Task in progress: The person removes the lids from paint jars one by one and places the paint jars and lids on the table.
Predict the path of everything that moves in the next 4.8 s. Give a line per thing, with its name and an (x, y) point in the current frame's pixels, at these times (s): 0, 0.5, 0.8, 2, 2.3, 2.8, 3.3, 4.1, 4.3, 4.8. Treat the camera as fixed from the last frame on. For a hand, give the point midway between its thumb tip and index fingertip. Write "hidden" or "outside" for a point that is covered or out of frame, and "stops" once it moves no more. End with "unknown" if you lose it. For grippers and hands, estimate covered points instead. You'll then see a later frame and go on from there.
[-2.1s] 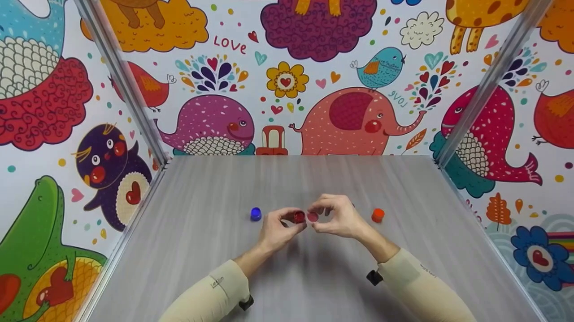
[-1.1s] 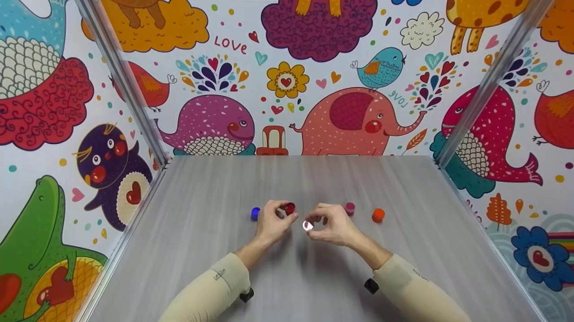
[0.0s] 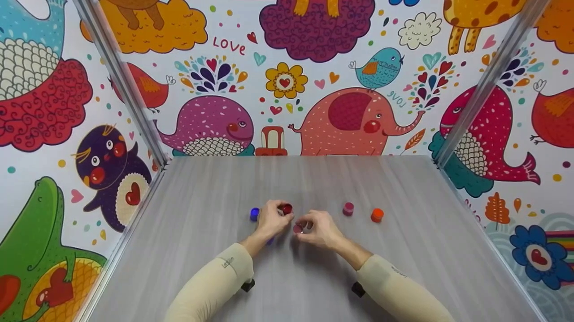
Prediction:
right hand: (296, 235) (291, 236) (290, 237) (287, 237) (289, 238) (290, 238) (289, 238) (306, 228) (309, 224) (319, 217)

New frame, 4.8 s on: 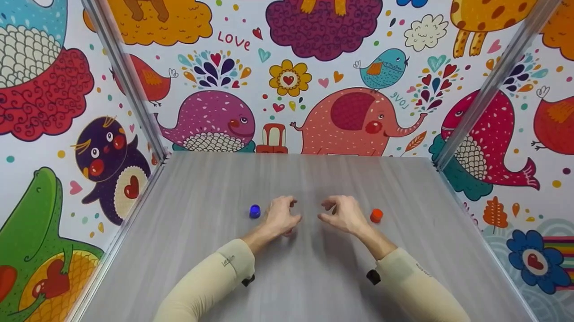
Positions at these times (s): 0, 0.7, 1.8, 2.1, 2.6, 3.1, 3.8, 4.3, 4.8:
left hand: (299, 214) (313, 217) (325, 215) (327, 216) (330, 217) (337, 217) stops
right hand: (319, 216) (337, 210) (349, 206) stops

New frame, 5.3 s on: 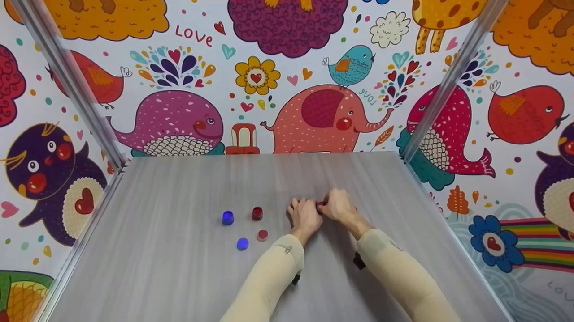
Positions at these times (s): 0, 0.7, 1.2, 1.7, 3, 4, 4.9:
pink paint jar: (320, 207) (318, 204) (316, 203) (315, 204) (301, 216) (292, 226) (290, 223)
pink jar lid: (321, 204) (319, 202) (317, 201) (316, 201) (302, 214) (293, 224) (291, 221)
left hand: (317, 215) (315, 213) (316, 213) (319, 212) (305, 224) (300, 234) (296, 228)
right hand: (321, 211) (319, 209) (317, 208) (315, 207) (299, 221) (292, 231) (289, 228)

